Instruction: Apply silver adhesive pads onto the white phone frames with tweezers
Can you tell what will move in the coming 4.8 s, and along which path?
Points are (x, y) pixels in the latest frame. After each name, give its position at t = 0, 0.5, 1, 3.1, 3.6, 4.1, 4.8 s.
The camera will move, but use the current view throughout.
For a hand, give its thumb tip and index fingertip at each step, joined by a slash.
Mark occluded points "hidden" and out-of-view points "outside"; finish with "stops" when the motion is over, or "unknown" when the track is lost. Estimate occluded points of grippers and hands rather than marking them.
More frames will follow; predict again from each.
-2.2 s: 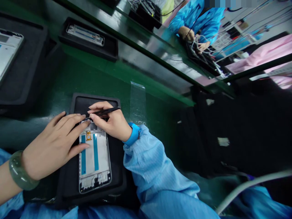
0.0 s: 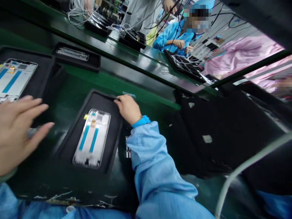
black tweezers: hidden (153, 89) (147, 127) (150, 143) stops
black tray with white phone frame: (93, 134) (115, 71) stops
black tray with white phone frame: (18, 80) (48, 105) (74, 127) (98, 143) stops
clear sheet of silver adhesive pads: (129, 148) (129, 148) (129, 148) (134, 144) (132, 145) (131, 148) (134, 149)
right hand: (115, 101)/(115, 101) (150, 89)/(147, 94) (142, 124)/(140, 125) (139, 138)/(138, 146) (138, 138)/(137, 145) (138, 141)/(135, 143) (139, 140)/(135, 142)

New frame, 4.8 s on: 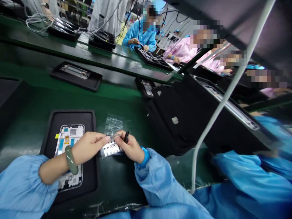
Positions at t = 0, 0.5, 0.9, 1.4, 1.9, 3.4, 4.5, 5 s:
black tweezers: (126, 137) (123, 139) (123, 139) (143, 119) (140, 142) (130, 139) (83, 125) (83, 126)
clear sheet of silver adhesive pads: (112, 147) (110, 148) (111, 148) (110, 164) (112, 160) (112, 160) hidden hidden
small silver adhesive pad: hidden hidden hidden hidden hidden (113, 143) (66, 135) (66, 137)
left hand: (110, 137)/(101, 148) (108, 140)/(109, 143) (107, 146)/(110, 143) (110, 161)/(115, 147) (110, 162)/(115, 146) (109, 157)/(112, 148) (65, 159)/(65, 142) (63, 157)/(65, 141)
right hand: (114, 137)/(114, 139) (114, 139)/(112, 139) (119, 137)/(114, 132) (138, 116)/(129, 118) (133, 137)/(134, 140) (128, 133)/(125, 132) (70, 125)/(75, 122) (70, 126)/(75, 124)

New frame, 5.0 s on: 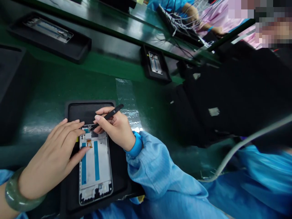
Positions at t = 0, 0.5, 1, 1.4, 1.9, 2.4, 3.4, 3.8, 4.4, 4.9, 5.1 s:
black tweezers: (108, 117) (107, 117) (116, 113) (111, 114) (107, 117) (106, 119) (105, 121) (104, 120) (102, 122) (106, 119) (102, 120)
right hand: (93, 117)/(97, 113) (93, 117)/(96, 113) (99, 112)/(101, 109) (98, 114)/(100, 105) (95, 118)/(95, 108) (95, 119)/(93, 109) (94, 121)/(91, 112) (92, 121)/(91, 112) (90, 123)/(87, 114) (93, 120)/(90, 112) (89, 122)/(88, 113)

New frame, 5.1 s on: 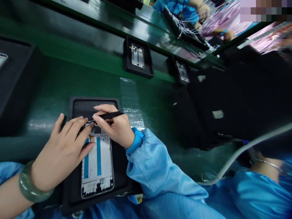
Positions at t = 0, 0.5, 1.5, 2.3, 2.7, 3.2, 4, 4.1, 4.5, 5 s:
black tweezers: (107, 116) (107, 120) hidden (115, 103) outside (167, 143) (159, 134) (157, 132) (148, 131) (146, 113)
black tray with white phone frame: (97, 154) (97, 154) hidden (50, 24) stops
black tray with white phone frame: (181, 72) (181, 72) (181, 72) (108, 77) (93, 162) (97, 155) stops
small silver adhesive pad: hidden hidden hidden hidden hidden hidden (134, 139) (127, 137) (111, 135) (116, 123)
left hand: (92, 143)/(92, 126) (92, 141)/(92, 125) (79, 129)/(83, 115) (72, 115)/(67, 98) (72, 120)/(72, 102) (129, 175)/(137, 152) (137, 144)/(135, 141) (128, 139)/(127, 140) (111, 138)/(108, 140) (99, 135)/(98, 115)
right hand: (94, 117)/(93, 109) (102, 114)/(97, 112) unknown

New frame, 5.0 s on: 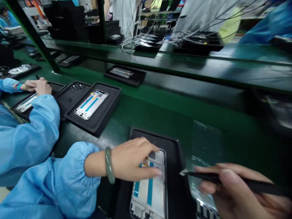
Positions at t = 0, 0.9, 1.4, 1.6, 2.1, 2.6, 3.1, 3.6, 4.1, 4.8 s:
black tweezers: (242, 183) (186, 162) (179, 160) (177, 161) (177, 161) (175, 162) (181, 155) (176, 158) (169, 156) (170, 158)
small silver adhesive pad: (183, 173) (155, 156) (152, 158) (151, 158) (151, 158) hidden hidden hidden hidden hidden
left hand: (156, 174)/(157, 152) (142, 173)/(143, 161) (140, 176)/(140, 163) (141, 177)/(139, 164) (140, 176)/(142, 163) (140, 172)/(148, 163) (140, 174)/(149, 161) (142, 178)/(147, 159) stops
right hand: (214, 166)/(215, 166) (170, 154)/(176, 157) (163, 155)/(168, 156) (161, 156)/(167, 157) (159, 156)/(166, 157) (158, 160)/(163, 158) (162, 149)/(165, 147) (159, 154)/(162, 153) (155, 154)/(157, 152) (156, 154)/(157, 154)

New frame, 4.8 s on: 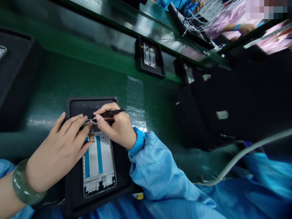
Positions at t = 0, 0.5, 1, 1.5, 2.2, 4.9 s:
black tray with white phone frame: (99, 153) (99, 153) (99, 153) (99, 153) (99, 153) (99, 145)
left hand: (89, 142)/(92, 124) (90, 140)/(92, 123) (91, 141)/(93, 123) (91, 141)/(92, 123) (90, 142)/(92, 125) (78, 119)/(82, 111)
right hand: (96, 116)/(98, 115) (97, 115)/(97, 115) (100, 115)/(101, 113) (97, 116)/(99, 115) (95, 116)/(95, 114) (103, 107)/(108, 96)

